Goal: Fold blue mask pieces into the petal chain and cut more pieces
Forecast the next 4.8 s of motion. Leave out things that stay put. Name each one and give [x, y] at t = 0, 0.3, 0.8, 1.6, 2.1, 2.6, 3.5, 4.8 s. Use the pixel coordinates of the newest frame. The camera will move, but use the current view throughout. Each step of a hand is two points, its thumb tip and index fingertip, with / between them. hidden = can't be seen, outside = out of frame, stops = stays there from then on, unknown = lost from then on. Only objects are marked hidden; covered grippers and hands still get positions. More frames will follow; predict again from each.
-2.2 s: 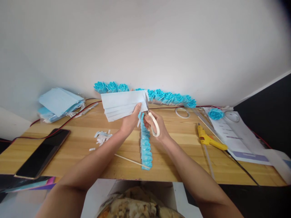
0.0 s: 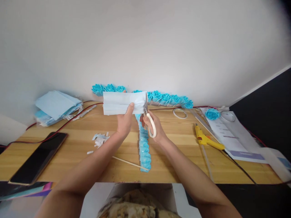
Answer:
left hand: [134, 101]/[124, 92] [137, 102]/[126, 91] [137, 102]/[126, 92] [137, 103]/[130, 93] [136, 101]/[131, 95] [137, 101]/[132, 96] [139, 104]/[136, 106] [139, 104]/[136, 103]
right hand: [143, 115]/[142, 119] [143, 115]/[145, 121] [143, 114]/[145, 121] [138, 118]/[144, 123] [138, 119]/[140, 123] [139, 118]/[141, 123] stops

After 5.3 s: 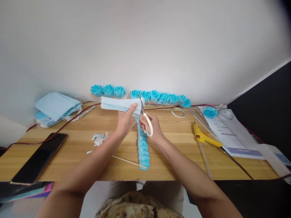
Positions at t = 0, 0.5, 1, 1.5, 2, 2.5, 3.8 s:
light blue pleated face mask: [121, 105] [109, 97] [72, 64] [102, 96] [103, 104] [105, 107] [106, 107]
white-handled scissors: [145, 116] [140, 119] [136, 120] [133, 129] [129, 124] [130, 125] [131, 125]
left hand: [137, 103]/[134, 102] [127, 104]/[122, 101] [102, 75]/[99, 79] [115, 104]/[111, 105] [117, 111]/[115, 111] [119, 112]/[118, 114] [118, 112]/[116, 113]
right hand: [136, 116]/[142, 121] [133, 121]/[129, 118] [132, 124]/[126, 121] [128, 133]/[126, 133] [122, 126]/[126, 131] [123, 128]/[128, 130] [124, 129]/[129, 132]

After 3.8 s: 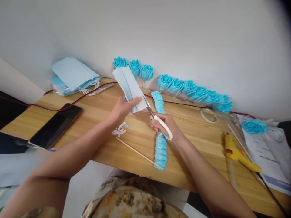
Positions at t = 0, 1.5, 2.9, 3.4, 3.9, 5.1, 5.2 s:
light blue pleated face mask: [130, 88] [129, 89] [122, 85] [131, 89] [133, 92] [136, 94] [136, 94]
left hand: [144, 98]/[139, 99] [144, 98]/[140, 99] [139, 94]/[134, 95] [148, 102]/[143, 100] [149, 103]/[144, 102] [149, 105]/[145, 105] [149, 105]/[145, 106]

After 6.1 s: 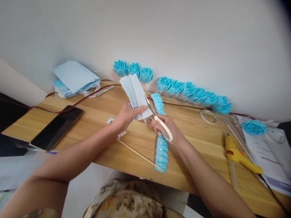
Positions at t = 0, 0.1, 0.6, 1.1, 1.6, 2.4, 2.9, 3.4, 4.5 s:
light blue pleated face mask: [135, 96] [135, 95] [135, 96] [134, 98] [136, 100] [138, 102] [138, 102] [137, 101] [139, 104]
left hand: [149, 106]/[145, 105] [149, 106]/[145, 104] [149, 106]/[145, 105] [145, 101]/[142, 100] [148, 105]/[144, 102] [149, 106]/[145, 104] [149, 106]/[145, 104] [146, 102]/[142, 101] [146, 102]/[143, 101]

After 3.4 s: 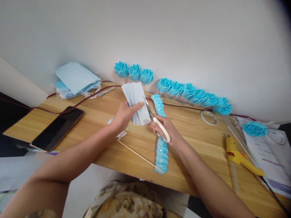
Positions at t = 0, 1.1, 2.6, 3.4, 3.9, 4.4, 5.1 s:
light blue pleated face mask: [137, 102] [139, 105] [139, 107] [140, 109] [134, 103] [140, 108] [143, 112]
left hand: [146, 103]/[142, 102] [146, 103]/[143, 102] [145, 103]/[143, 103] [146, 104]/[143, 104] [139, 97]/[135, 96] [146, 105]/[142, 105] [149, 108]/[144, 109]

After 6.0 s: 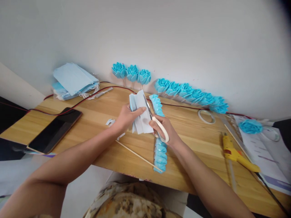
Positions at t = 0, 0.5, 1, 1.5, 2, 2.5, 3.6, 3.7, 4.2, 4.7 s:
light blue pleated face mask: [141, 112] [139, 112] [140, 115] [142, 118] [142, 118] [142, 118] [143, 121] stops
left hand: [147, 107]/[143, 110] [144, 103]/[141, 107] [144, 105]/[141, 106] stops

